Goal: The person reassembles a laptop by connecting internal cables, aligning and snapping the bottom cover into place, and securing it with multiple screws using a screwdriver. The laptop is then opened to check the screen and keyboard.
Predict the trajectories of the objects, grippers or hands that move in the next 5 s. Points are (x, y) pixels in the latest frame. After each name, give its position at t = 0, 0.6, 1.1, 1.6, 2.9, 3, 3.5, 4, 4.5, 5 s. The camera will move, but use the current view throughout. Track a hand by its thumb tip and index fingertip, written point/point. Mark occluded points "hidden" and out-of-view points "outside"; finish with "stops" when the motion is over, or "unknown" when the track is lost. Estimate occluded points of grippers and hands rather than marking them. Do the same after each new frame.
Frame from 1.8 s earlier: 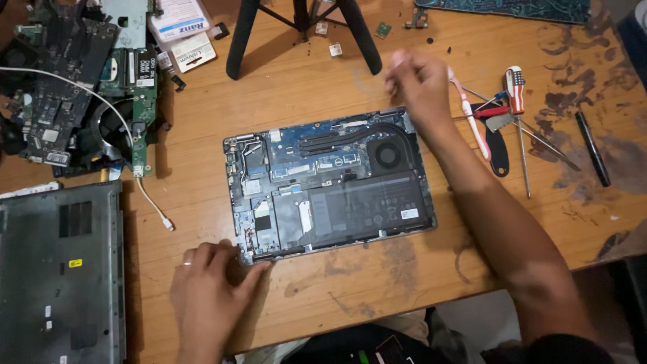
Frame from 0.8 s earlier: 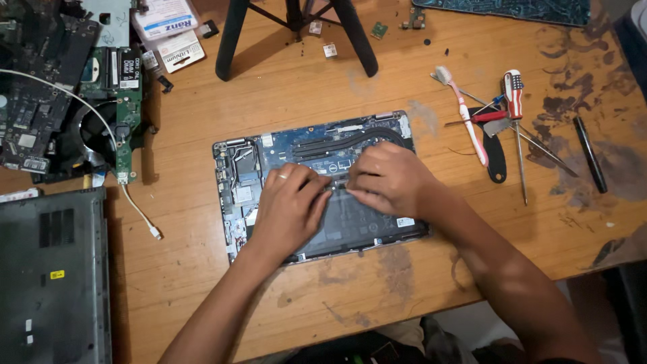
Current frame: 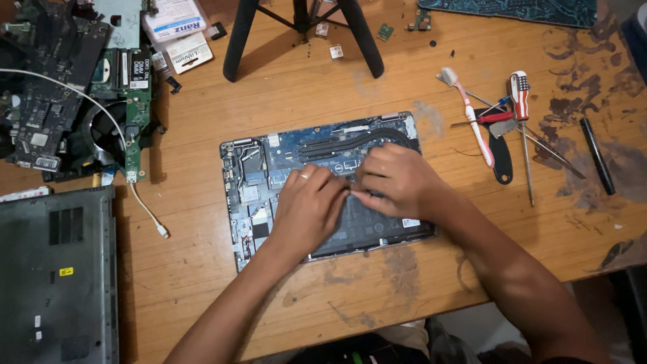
gray laptop bottom cover: (56, 278) (56, 278) (56, 278) (56, 278) (56, 278) (56, 278) (56, 278) (56, 278) (46, 308) (12, 328)
left hand: (347, 194)/(345, 185) (345, 192)/(343, 186) (345, 192)/(345, 185) (351, 196)/(345, 184) (343, 190)/(343, 186) (343, 190)/(343, 186) (345, 193)/(345, 185) (237, 298)/(220, 277) outside outside
right hand: (356, 195)/(364, 189) (359, 196)/(362, 190) (361, 200)/(358, 193) (364, 199)/(360, 192) (358, 196)/(355, 183) (358, 196)/(355, 183) (358, 196)/(357, 183) (356, 202)/(361, 189) (367, 180)/(373, 174) (369, 181)/(374, 177)

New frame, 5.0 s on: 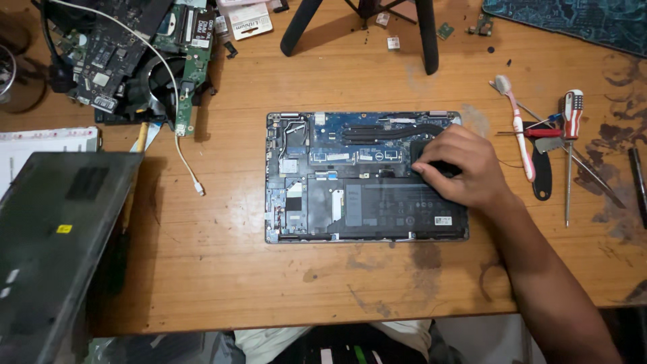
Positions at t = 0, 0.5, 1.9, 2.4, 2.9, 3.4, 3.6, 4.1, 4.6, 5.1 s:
gray laptop bottom cover: (56, 253) hidden (378, 161) (379, 158) (374, 157) (372, 166) (373, 164) (370, 162) (377, 157) (372, 138)
right hand: (418, 166)/(424, 161) (436, 164)/(442, 154) (467, 136)/(457, 127) (464, 135)/(462, 113) (464, 133)/(465, 117) (453, 141)/(462, 134) (452, 155)/(464, 110) (447, 165)/(470, 94) (459, 167)/(482, 89) (463, 147)/(504, 72)

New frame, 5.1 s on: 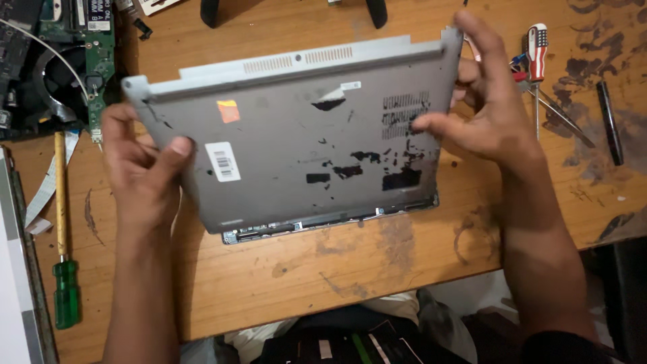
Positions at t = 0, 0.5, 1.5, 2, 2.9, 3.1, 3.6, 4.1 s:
gray laptop bottom cover: (305, 133) (165, 84) (171, 93) (157, 82) (142, 73) (136, 68) (130, 70) (120, 75)
metal tweezers: (568, 121) (568, 121) (568, 121) (568, 121) (568, 121) (568, 121) (593, 83) (558, 120)
left hand: (184, 142)/(141, 117) (42, 120)/(38, 109) (55, 132)/(50, 119) (36, 142)/(52, 129) (24, 139)/(43, 109) (25, 143)/(43, 103) (21, 142)/(36, 108) (16, 137)/(35, 96)
right hand: (421, 123)/(460, 26) (365, 226)/(371, 206) (357, 209)/(361, 205) (527, 58)/(537, 58) (589, 70)/(592, 68) (569, 99)/(570, 93) (594, 96)/(599, 86) (543, 119)/(540, 125)

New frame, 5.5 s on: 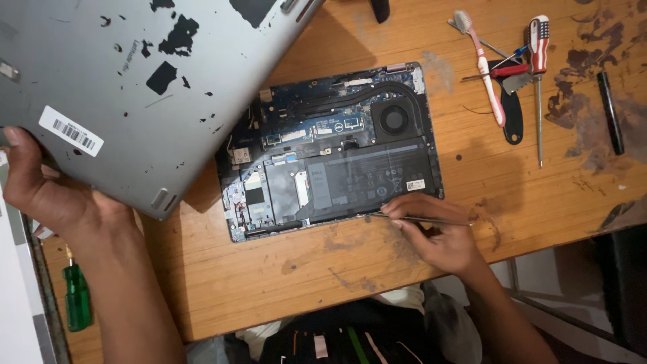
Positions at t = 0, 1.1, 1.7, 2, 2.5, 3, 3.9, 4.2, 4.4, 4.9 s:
metal tweezers: (420, 218) (414, 223) (429, 216) (432, 216) (430, 217) (431, 218) stops
right hand: (395, 223)/(392, 215) (391, 223)/(388, 212) (399, 217)/(399, 209) (400, 217)/(398, 209) (400, 218)/(398, 209) (398, 218)/(397, 210) (406, 219)/(404, 207) stops

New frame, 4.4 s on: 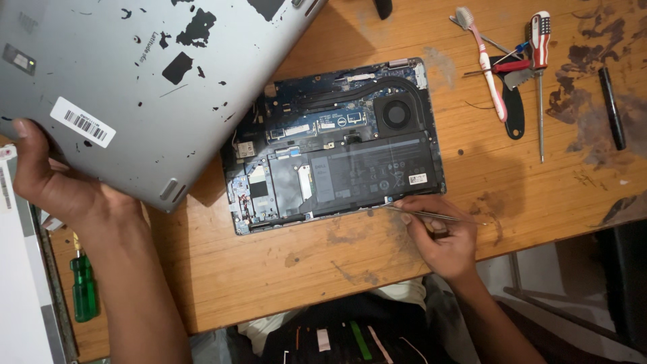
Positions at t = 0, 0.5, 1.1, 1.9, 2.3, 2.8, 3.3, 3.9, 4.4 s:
metal tweezers: (439, 215) (436, 218) (436, 220) (439, 218) (441, 218) (436, 221) (439, 218) (429, 232) (436, 222)

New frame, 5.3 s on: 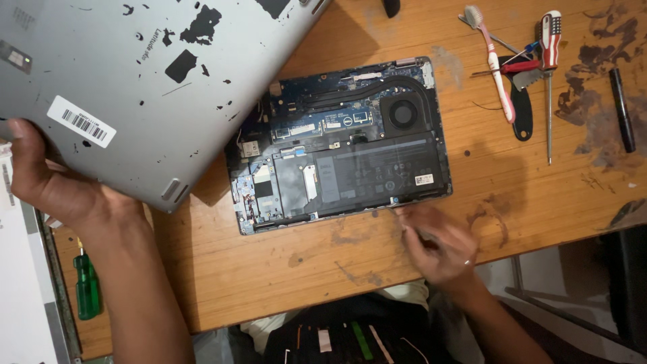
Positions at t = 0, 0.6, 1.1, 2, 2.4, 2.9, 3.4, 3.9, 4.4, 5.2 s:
gray laptop bottom cover: (133, 77) (132, 75) (135, 76) (125, 62) (193, 71) (301, 103) (321, 117) (328, 133) (331, 144) (332, 143)
metal tweezers: (433, 237) (443, 210) (439, 222) (530, 190) (609, 105) (609, 132) stops
left hand: (19, 126)/(38, 88) (14, 127)/(34, 87) (15, 128)/(35, 85) (5, 121)/(28, 81) (42, 114)/(50, 81) (159, 123)/(142, 97) (195, 122)/(172, 95) (213, 126)/(184, 95) (220, 125)/(199, 96) (228, 127)/(200, 98)
right hand: (404, 225)/(404, 217) (409, 212)/(410, 201) (408, 218)/(408, 208) (482, 193)/(499, 166) (578, 139)/(595, 130) (531, 66)/(523, 45) (496, 73)/(470, 51) (450, 93)/(477, 19) (430, 95)/(468, 18) (424, 91)/(463, 27)

